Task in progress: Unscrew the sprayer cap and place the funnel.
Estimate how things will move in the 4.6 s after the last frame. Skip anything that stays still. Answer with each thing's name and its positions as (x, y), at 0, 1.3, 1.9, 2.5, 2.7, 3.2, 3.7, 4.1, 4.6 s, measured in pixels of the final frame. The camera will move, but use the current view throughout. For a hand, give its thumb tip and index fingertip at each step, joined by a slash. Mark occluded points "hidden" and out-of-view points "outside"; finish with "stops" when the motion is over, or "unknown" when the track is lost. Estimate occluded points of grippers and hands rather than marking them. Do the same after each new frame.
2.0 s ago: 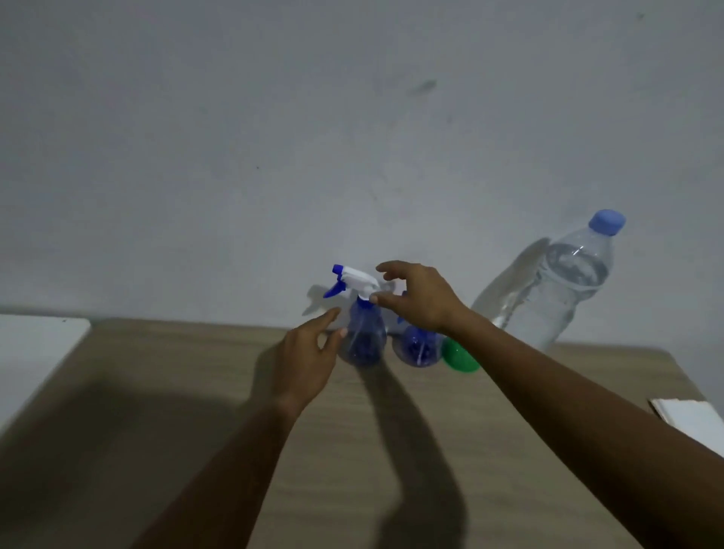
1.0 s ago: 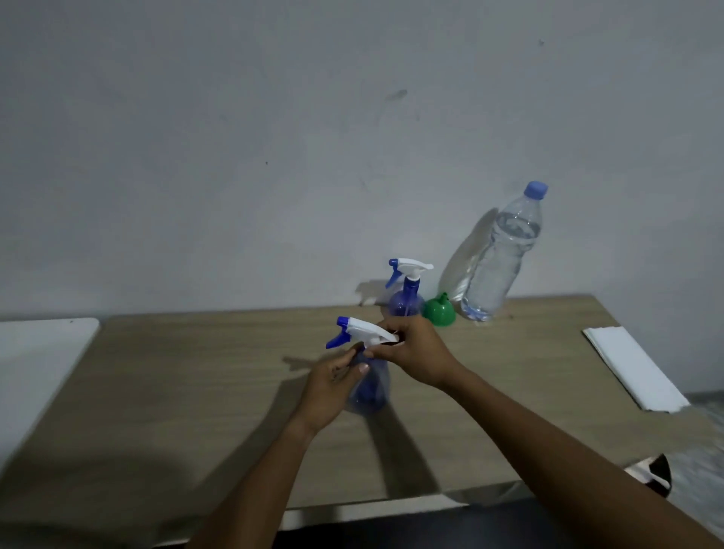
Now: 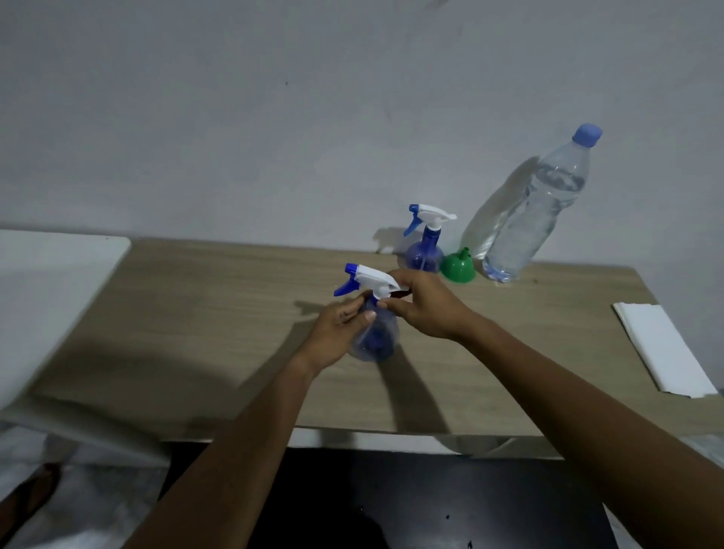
white and blue trigger sprayer cap: (372, 280) (369, 278) (368, 281) (369, 275) (369, 278) (367, 277) (396, 194) (405, 234) (380, 303)
left hand: (369, 317)/(372, 295) (371, 317)/(371, 295) (372, 315)/(372, 295) (375, 314)/(372, 293) (372, 317)/(371, 294) (372, 318)/(370, 298) (372, 319)/(374, 299) (393, 323)/(390, 298) (390, 335)/(393, 309)
right hand: (378, 303)/(376, 291) (385, 304)/(377, 290) (376, 304)/(376, 290) (371, 309)/(386, 292) (381, 307)/(377, 293) (383, 300)/(383, 296) (401, 238)/(400, 224) (413, 264)/(416, 241) (392, 329)/(389, 318)

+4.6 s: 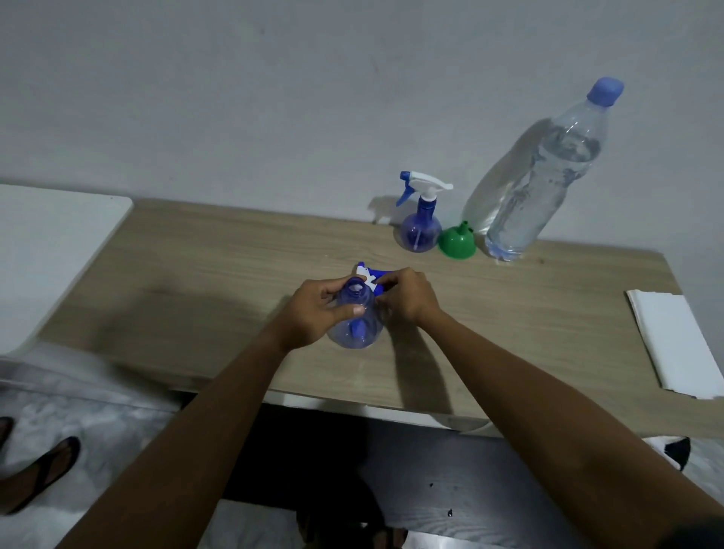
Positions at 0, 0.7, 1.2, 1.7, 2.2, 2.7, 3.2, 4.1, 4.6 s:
blue translucent spray bottle: (356, 317) (369, 323) (381, 315) (376, 318) (370, 324) (368, 324) (370, 325) (365, 329) (378, 335)
green plastic funnel: (458, 241) (458, 241) (455, 239) (450, 277) (427, 264) (410, 266) (396, 254) (383, 274) (382, 268)
left hand: (360, 310)/(367, 283) (375, 320)/(384, 291) (374, 317)/(388, 290) (378, 315)/(391, 291) (378, 314)/(389, 282) (376, 314)/(389, 291) (379, 313)/(388, 296) (383, 315)/(389, 295) (393, 313)/(381, 289)
right hand: (374, 303)/(373, 292) (413, 266)/(423, 258) (455, 239)/(466, 225) (455, 265)/(464, 265) (430, 293)/(442, 289) (419, 291)/(418, 283) (391, 284)/(386, 274) (385, 300)/(384, 281) (420, 306)/(421, 294)

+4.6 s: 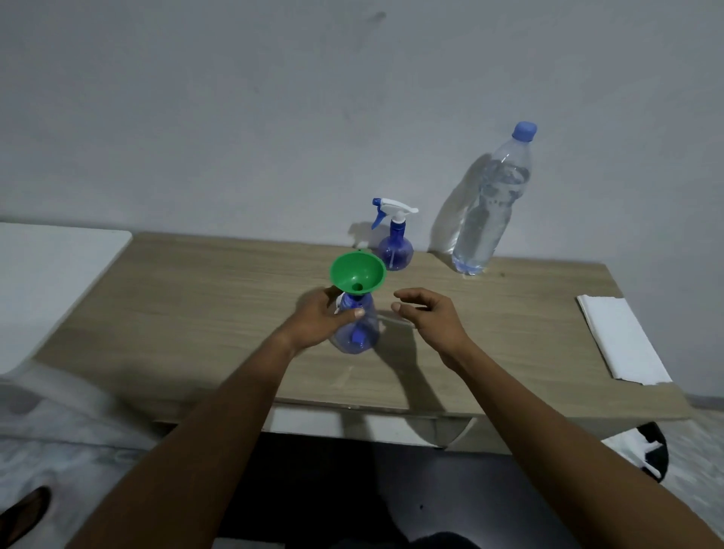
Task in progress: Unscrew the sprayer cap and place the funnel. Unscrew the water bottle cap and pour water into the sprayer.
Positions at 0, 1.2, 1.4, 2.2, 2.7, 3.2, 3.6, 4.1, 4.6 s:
large clear water bottle: (492, 205) (493, 209) (494, 221) (485, 291) (478, 292) stops
light blue bottle cap: (524, 131) (528, 135) (532, 154) (526, 208) stops
left hand: (369, 311)/(359, 295) (520, 185)/(502, 164) (519, 204)/(499, 180) (512, 254)/(523, 221) (515, 258)/(516, 226) (512, 255)/(507, 226) (512, 256)/(505, 224) (516, 254)/(501, 221) (512, 257)/(502, 229)
right hand: (393, 307)/(393, 296) (518, 145)/(519, 131) (521, 169)/(521, 157) (511, 212)/(508, 210) (508, 216)/(506, 213) (498, 219)/(519, 209) (515, 218)/(505, 206) (511, 216)/(512, 207) (501, 221)/(522, 211)

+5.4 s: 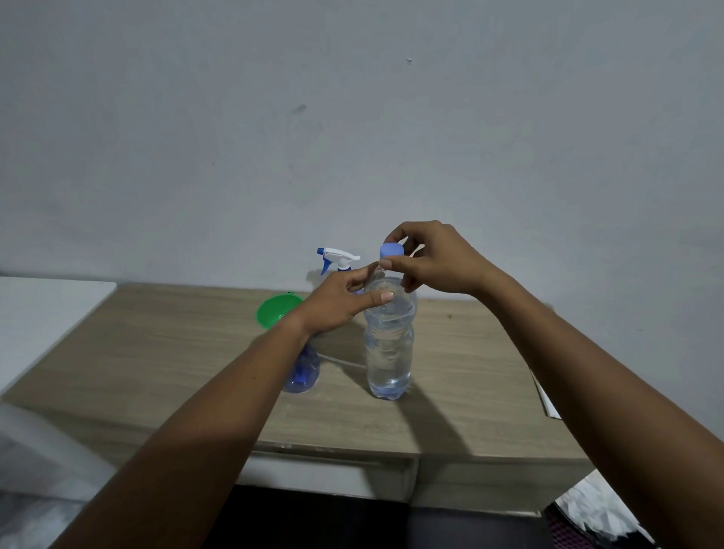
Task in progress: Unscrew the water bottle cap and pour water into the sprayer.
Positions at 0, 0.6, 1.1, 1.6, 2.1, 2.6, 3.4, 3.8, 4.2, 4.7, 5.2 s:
large clear water bottle: (389, 328) (391, 325) (393, 325) (391, 325) (353, 336) (337, 336) (344, 367) (349, 377) (366, 378) (373, 375) (375, 372)
light blue bottle cap: (391, 250) (431, 315) (420, 401) (410, 402) stops
left hand: (393, 293)/(388, 263) (394, 293)/(384, 264) (398, 290)/(385, 261) (388, 306)/(373, 275) (283, 370)/(276, 363) (292, 358)/(288, 336) stops
right hand: (382, 262)/(388, 252) (423, 319)/(424, 309) (413, 408)/(416, 403) (365, 348)/(412, 291) (331, 349)/(369, 300) (314, 341)/(354, 303) (320, 368)/(336, 322) (321, 377)/(328, 329) (330, 374)/(338, 333) (335, 369)/(337, 331) (337, 368)/(339, 329)

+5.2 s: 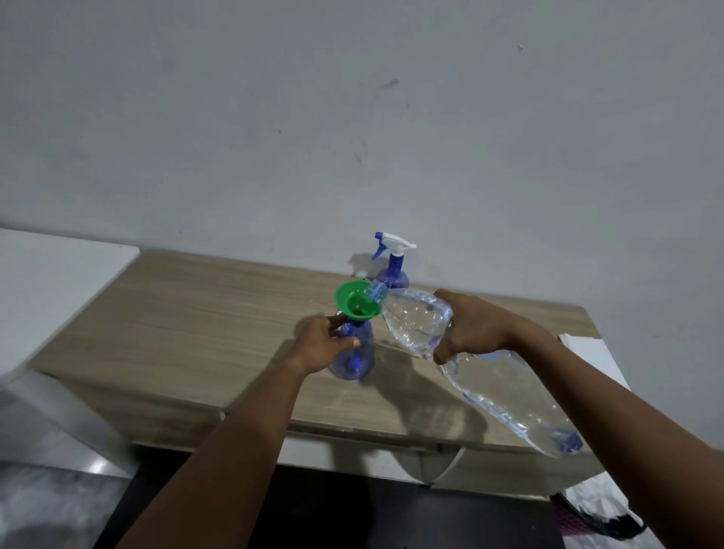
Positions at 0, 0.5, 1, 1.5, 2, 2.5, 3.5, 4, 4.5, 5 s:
large clear water bottle: (477, 367) (476, 367) (475, 366) (475, 366) (476, 365) (478, 366) (451, 331) (460, 295) (472, 302) (472, 300)
right hand: (437, 360)/(432, 321) (435, 360)/(429, 321) (434, 358)/(428, 320) (433, 358)/(425, 318) (434, 358)/(425, 318) (435, 358)/(425, 318) (428, 332)/(428, 284) (437, 294)/(475, 261) (447, 305)/(495, 279) (435, 335)/(452, 335)

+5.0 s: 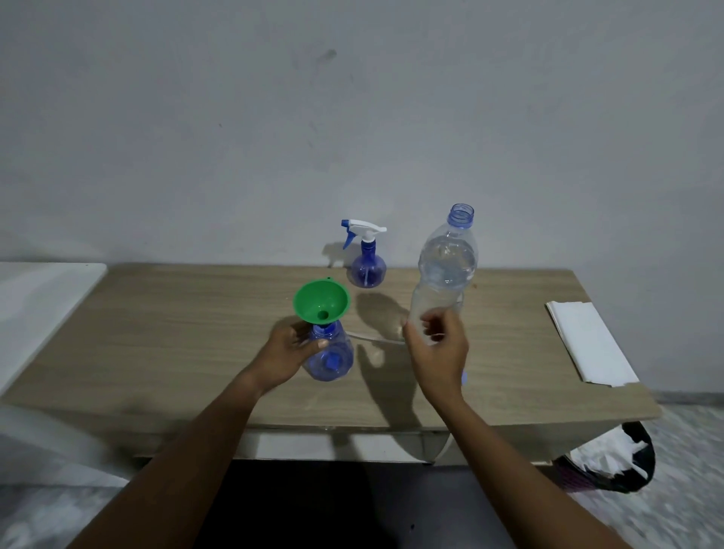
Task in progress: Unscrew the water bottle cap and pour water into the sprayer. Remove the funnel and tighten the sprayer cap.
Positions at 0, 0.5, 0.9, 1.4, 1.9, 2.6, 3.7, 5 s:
blue translucent spray bottle: (328, 352) (325, 360) (317, 350) (298, 343) (288, 338) (280, 337) stops
white and blue trigger sprayer cap: hidden hidden (318, 312) (318, 312) (318, 312) (285, 225) (263, 286) (275, 287)
green plastic funnel: (321, 302) (322, 308) (337, 267) (357, 353) stops
left hand: (326, 344)/(330, 325) (328, 347)/(330, 332) (313, 348)/(316, 321) (294, 340)/(293, 313) (285, 336)/(284, 307) (277, 336)/(277, 307) (279, 330)/(278, 304) (277, 337)/(279, 311)
right hand: (406, 324)/(423, 323) (321, 347)/(335, 293) (329, 300)/(343, 264) (354, 378)/(362, 338) (337, 322)/(352, 295) (293, 250)/(295, 240) (277, 308)/(266, 302) (270, 316)/(274, 305)

